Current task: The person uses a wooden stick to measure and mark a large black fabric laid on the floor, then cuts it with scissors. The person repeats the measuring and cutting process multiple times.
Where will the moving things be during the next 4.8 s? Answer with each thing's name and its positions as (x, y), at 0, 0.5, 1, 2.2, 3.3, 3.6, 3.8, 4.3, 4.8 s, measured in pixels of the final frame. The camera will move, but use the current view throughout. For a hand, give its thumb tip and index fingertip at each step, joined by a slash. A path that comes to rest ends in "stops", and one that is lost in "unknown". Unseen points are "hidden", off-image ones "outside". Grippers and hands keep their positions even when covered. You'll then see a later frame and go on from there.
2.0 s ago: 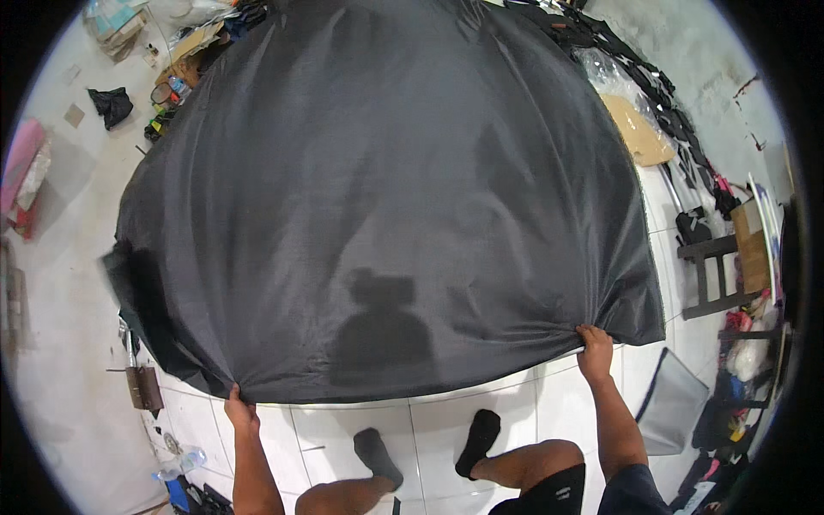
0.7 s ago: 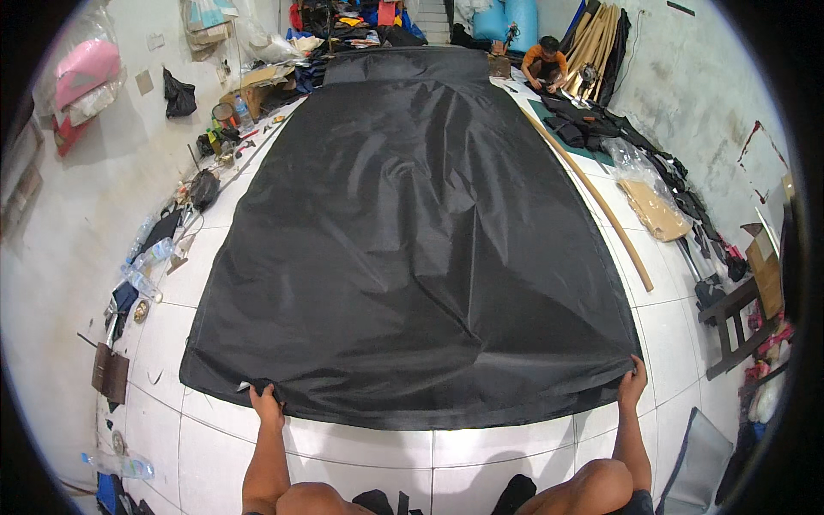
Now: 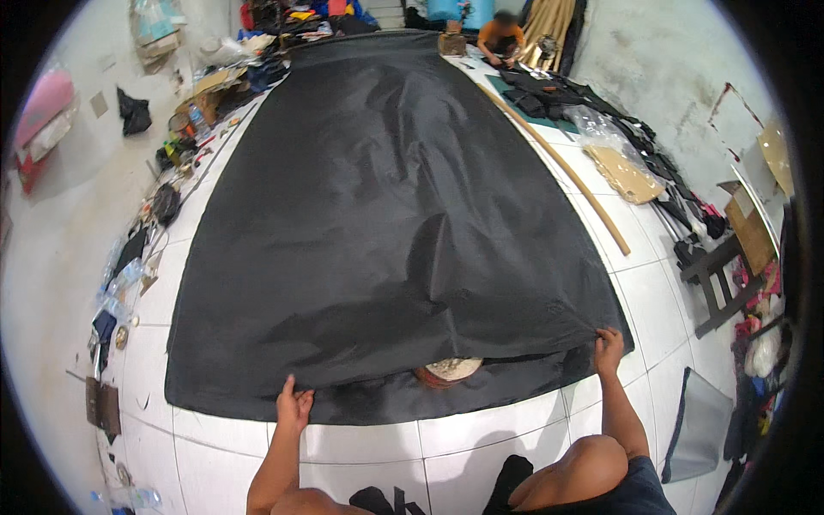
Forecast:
large black fabric sheet: (386, 225) (389, 247) (399, 262) (464, 252) (467, 270) (450, 281) (463, 277) (466, 270) (452, 276)
red cement-filled can: (448, 372) (448, 362) (448, 386) (476, 473) stops
left hand: (292, 376)/(300, 381) (303, 370)/(310, 380) (308, 376)/(313, 384) (264, 388)/(253, 391) (292, 403)/(269, 387) unknown
right hand: (603, 341)/(605, 333) (473, 357)/(477, 333) (456, 402)/(459, 386) (585, 341)/(593, 334) (600, 353)/(613, 346) stops

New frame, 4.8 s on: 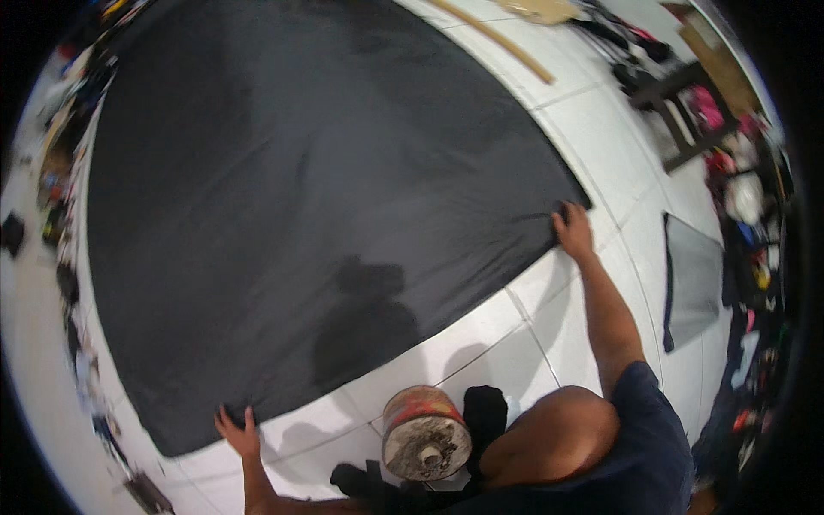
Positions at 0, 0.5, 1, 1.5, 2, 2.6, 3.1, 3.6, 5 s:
large black fabric sheet: (309, 193) (294, 202) stops
red cement-filled can: (425, 435) (425, 435) (424, 430) (325, 356) stops
left hand: (247, 411)/(219, 406) (258, 403)/(225, 401) (258, 399)/(225, 396) (262, 397)/(228, 393) (180, 432)/(177, 445) (165, 449)/(158, 458) (171, 431)/(167, 441) outside (531, 307)/(499, 308)
right hand: (554, 215)/(567, 203) (459, 377)/(455, 360) (439, 441)/(446, 422) (336, 357)/(342, 337) (362, 338)/(345, 306) (441, 367)/(425, 342) (465, 392)/(461, 365) (463, 480)/(475, 461) (726, 75)/(719, 87)

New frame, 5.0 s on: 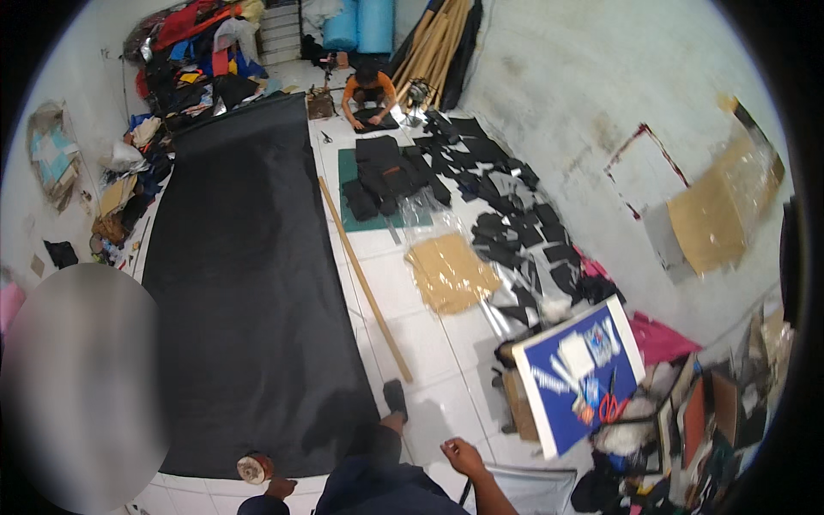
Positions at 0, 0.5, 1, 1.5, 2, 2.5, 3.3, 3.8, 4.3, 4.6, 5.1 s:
long wooden stick: (360, 277) (360, 277) (360, 277) (360, 277) (360, 277) (360, 277) (360, 277) (360, 277) (360, 277) (351, 265) (339, 240)
left hand: (297, 485)/(295, 482) (415, 217)/(409, 215) (318, 318)/(315, 327) (300, 183)/(295, 192) (298, 206)/(293, 215) (299, 132)/(298, 140) (342, 118)/(347, 121) (314, 214)/(309, 223) (313, 214)/(310, 223) (333, 237)/(346, 241) (326, 229)/(333, 236)
right hand: (442, 449)/(448, 447) (476, 338)/(477, 348) (468, 243)/(474, 250) (405, 159)/(411, 166) (387, 146)/(391, 148) (326, 101)/(328, 102) (331, 111)/(336, 112) (311, 163)/(304, 165) (311, 151)/(305, 152) (305, 159)/(301, 161) (322, 190)/(315, 194)

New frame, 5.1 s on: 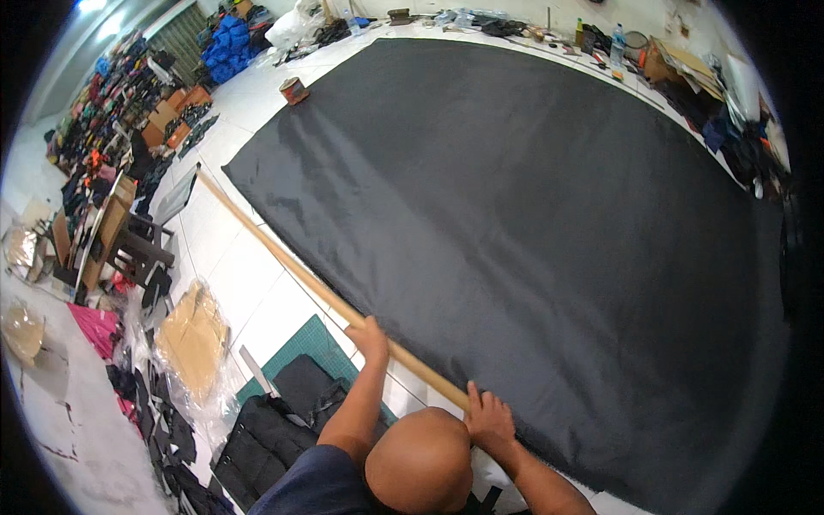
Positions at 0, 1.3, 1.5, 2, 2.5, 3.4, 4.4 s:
long wooden stick: (328, 296) (349, 254) (372, 246) (398, 229) (447, 191) (637, 245) (538, 205)
left hand: (380, 313)/(369, 318) (372, 296)/(360, 289) (381, 281)/(366, 269) (400, 276)/(378, 264) (403, 277)/(379, 264) (448, 309)/(422, 285) (397, 338)/(382, 322)
right hand: (473, 410)/(478, 383) (481, 386)/(480, 360) (503, 389)/(504, 364) (498, 358)/(498, 334) (523, 307)/(528, 284) (611, 414)/(631, 400) (574, 367)/(584, 346)

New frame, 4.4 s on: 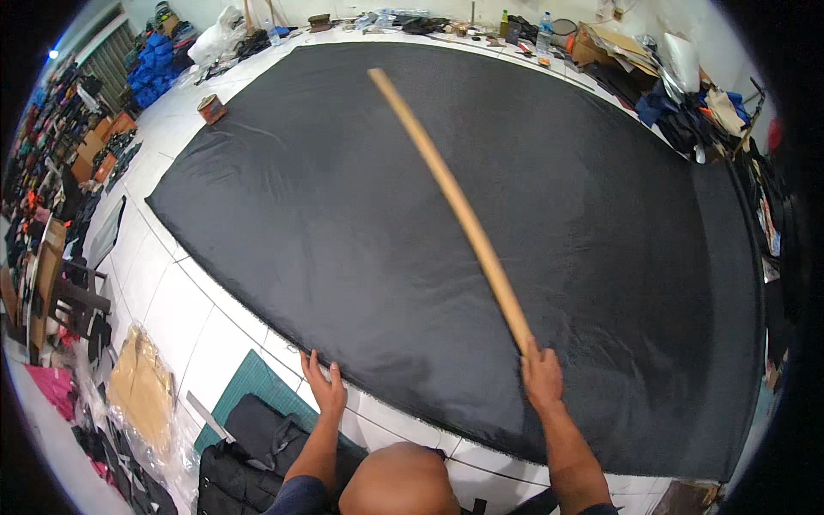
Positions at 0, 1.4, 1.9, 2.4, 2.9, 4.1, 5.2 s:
long wooden stick: (461, 206) (268, 251) (287, 222) (391, 89) (411, 173) (619, 272) (229, 347)
left hand: (333, 366)/(314, 352) (351, 289)/(322, 278) (351, 290)/(324, 281) (353, 293)/(326, 281) (342, 292)/(316, 279) (357, 358)/(329, 340) (300, 342)/(282, 330)
right hand: (527, 361)/(533, 339) (313, 277)/(303, 257) (356, 254)/(350, 236) (411, 118)/(413, 109) (461, 237)/(459, 217) (586, 408)/(603, 391) (635, 435)/(642, 430)

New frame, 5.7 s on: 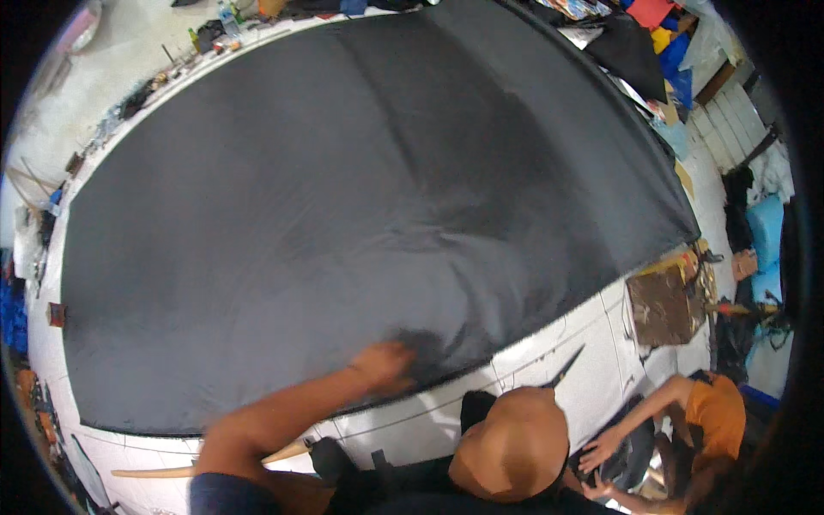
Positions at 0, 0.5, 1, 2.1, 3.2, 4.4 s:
black-handled scissors: (561, 373) (537, 375) (505, 393) (499, 379) (485, 342) (460, 282)
left hand: (409, 385)/(409, 357) (469, 377)/(471, 359) (474, 376)/(480, 355) (480, 387)/(482, 359) (477, 392)/(479, 365) (491, 391)/(483, 360)
right hand: (525, 390)/(536, 395) (510, 447)/(520, 444) (511, 464)/(520, 463) (496, 412)/(505, 415) (483, 369)/(490, 375) (453, 302)/(465, 321)

